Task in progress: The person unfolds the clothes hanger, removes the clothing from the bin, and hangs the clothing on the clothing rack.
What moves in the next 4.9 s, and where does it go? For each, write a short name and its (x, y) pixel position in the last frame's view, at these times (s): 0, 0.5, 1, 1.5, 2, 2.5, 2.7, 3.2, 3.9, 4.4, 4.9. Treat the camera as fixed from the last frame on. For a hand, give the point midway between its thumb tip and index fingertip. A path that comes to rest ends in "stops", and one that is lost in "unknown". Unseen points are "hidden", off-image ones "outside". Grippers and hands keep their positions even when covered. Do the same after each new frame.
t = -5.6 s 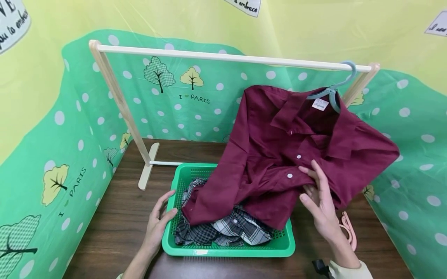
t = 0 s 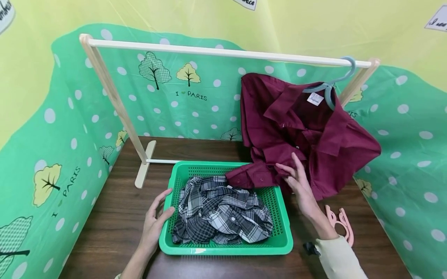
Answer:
right hand: (297, 166) (286, 163) (284, 163) (280, 166) (269, 162) (277, 153) (277, 148) (274, 148) (278, 185) (287, 205) (314, 209)

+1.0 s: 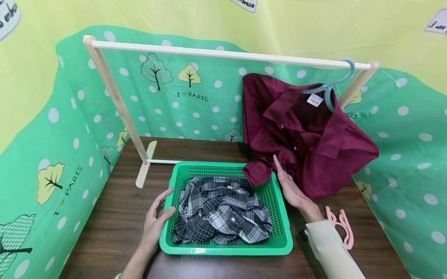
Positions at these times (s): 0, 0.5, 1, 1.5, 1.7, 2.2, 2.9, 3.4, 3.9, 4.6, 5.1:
right hand: (284, 163) (280, 167) (269, 162) (277, 153) (278, 149) (274, 149) (278, 185) (286, 206) (313, 209) (356, 213) (357, 219)

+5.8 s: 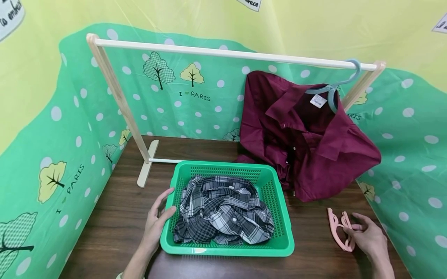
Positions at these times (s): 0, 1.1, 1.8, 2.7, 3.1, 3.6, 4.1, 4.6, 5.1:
pink folding hanger: (342, 230) hidden (302, 217) (248, 188) (235, 187) (233, 188) (233, 183) (234, 178) (231, 174)
left hand: (179, 198) (179, 198) (180, 197) (220, 173) (234, 167) (226, 173) (213, 168) (201, 176) (200, 182)

